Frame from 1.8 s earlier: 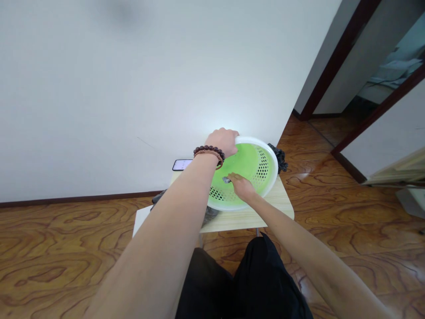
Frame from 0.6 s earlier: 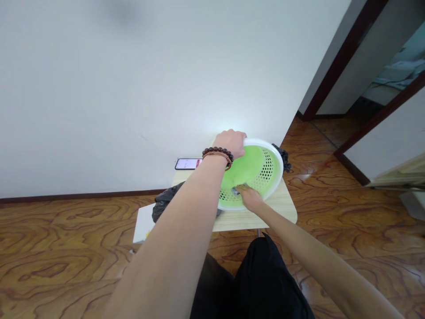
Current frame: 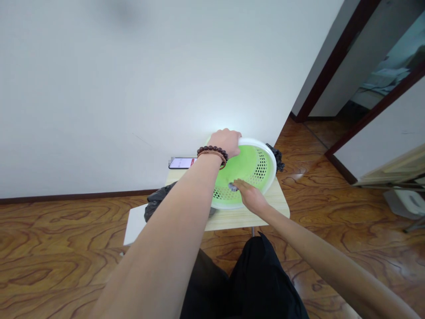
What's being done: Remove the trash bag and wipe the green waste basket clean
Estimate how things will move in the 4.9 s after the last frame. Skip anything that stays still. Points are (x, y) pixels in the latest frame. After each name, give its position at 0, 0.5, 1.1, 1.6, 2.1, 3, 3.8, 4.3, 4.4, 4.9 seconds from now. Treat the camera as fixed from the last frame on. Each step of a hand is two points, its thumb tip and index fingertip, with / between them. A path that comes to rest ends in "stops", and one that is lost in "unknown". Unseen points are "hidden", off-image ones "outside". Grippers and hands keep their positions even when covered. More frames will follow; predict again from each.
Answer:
small gray wiping cloth: (232, 187) (236, 196) (229, 179) (229, 194) (240, 196) (228, 187) (229, 186) (232, 204) (232, 193) (223, 195)
left hand: (234, 148)/(237, 143) (235, 148)/(238, 143) (236, 151)/(240, 146) (249, 149)/(239, 145) (237, 142)/(235, 125) (232, 147)/(241, 139) (233, 147)/(240, 141) stops
right hand: (244, 192)/(233, 184) (244, 199)/(235, 194) (240, 186)/(231, 178) (237, 199)/(229, 193) (247, 198)/(241, 196) (237, 192)/(229, 188) (236, 189)/(229, 186) (239, 204)/(229, 202) (239, 195)/(230, 192) (229, 198)/(222, 194)

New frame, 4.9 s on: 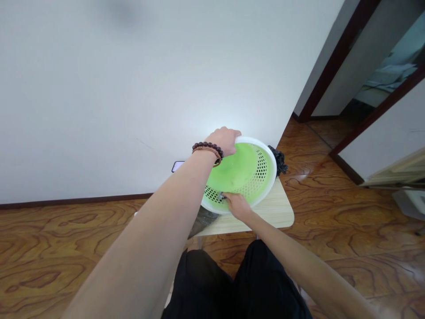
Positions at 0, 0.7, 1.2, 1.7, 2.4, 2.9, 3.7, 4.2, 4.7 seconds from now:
small gray wiping cloth: (223, 196) (224, 189) (229, 211) (229, 191) (228, 187) (222, 213) (218, 205) (229, 188) (224, 212)
right hand: (229, 199)/(222, 195) (229, 191)/(222, 187) (236, 210)/(225, 207) (236, 195)/(229, 192) (234, 189)/(227, 185) (229, 215)/(219, 209) (225, 208)/(216, 202) (235, 191)/(228, 186) (231, 213)/(220, 208)

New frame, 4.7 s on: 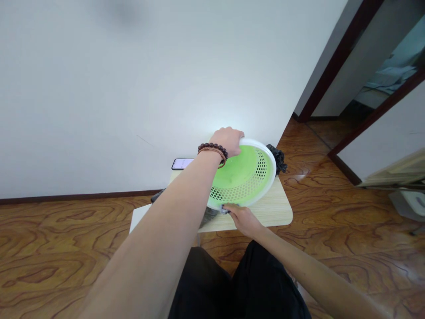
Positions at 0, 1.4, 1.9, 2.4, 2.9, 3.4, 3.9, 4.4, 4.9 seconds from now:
small gray wiping cloth: (224, 210) (226, 185) (228, 211) (228, 187) (229, 212) (225, 188) (230, 205) (230, 190) (232, 193)
right hand: (232, 211)/(221, 206) (232, 186)/(227, 184) (238, 211)/(228, 208) (236, 190)/(229, 187) (239, 213)/(228, 208) (233, 191)/(226, 187) (239, 207)/(228, 201) (233, 194)/(229, 191) (235, 197)/(232, 191)

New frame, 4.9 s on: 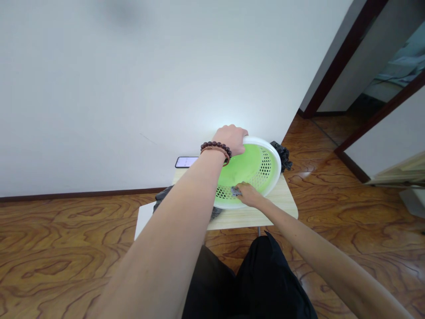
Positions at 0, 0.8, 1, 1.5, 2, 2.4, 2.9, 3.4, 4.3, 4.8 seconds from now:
small gray wiping cloth: (236, 191) (237, 193) (238, 197) (239, 197) (238, 199) (234, 197) (240, 202) (239, 195) (231, 194) (233, 176)
right hand: (239, 195)/(236, 189) (237, 197)/(235, 196) (241, 200)/(236, 198) (243, 197)/(239, 190) (235, 205)/(234, 193) (234, 199)/(231, 195) (247, 201)/(242, 202) (240, 206)/(242, 201) (238, 197)/(229, 188) (239, 183)/(234, 177)

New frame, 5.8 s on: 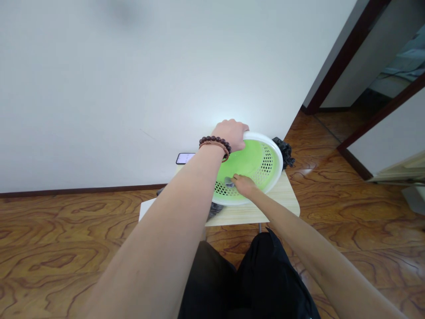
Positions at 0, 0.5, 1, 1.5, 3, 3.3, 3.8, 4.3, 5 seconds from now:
small gray wiping cloth: (229, 182) (231, 195) (231, 173) (236, 204) (237, 181) (236, 201) (241, 172) (233, 205) (234, 183)
right hand: (238, 183)/(232, 182) (237, 199)/(228, 193) (241, 177)/(231, 171) (245, 206)/(232, 200) (242, 181)/(236, 178) (244, 203)/(234, 197) (247, 173)/(241, 170) (242, 207)/(231, 199) (239, 187)/(234, 182)

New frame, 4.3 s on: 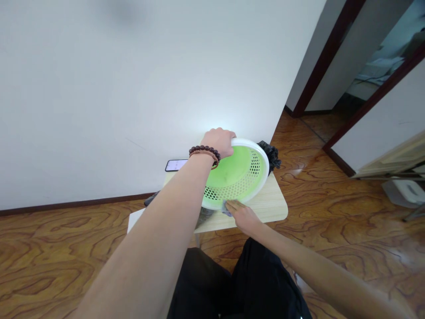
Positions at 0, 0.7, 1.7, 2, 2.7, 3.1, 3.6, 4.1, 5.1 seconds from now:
small gray wiping cloth: (226, 209) (227, 188) (225, 193) (232, 213) (230, 188) (230, 203) (224, 190) (233, 207) (231, 205)
right hand: (236, 211)/(225, 204) (232, 191)/(227, 186) (233, 195)/(225, 190) (242, 214)/(229, 207) (235, 191)/(230, 186) (238, 203)/(227, 198) (232, 192)/(224, 187) (242, 207)/(230, 201) (240, 207)/(228, 200)

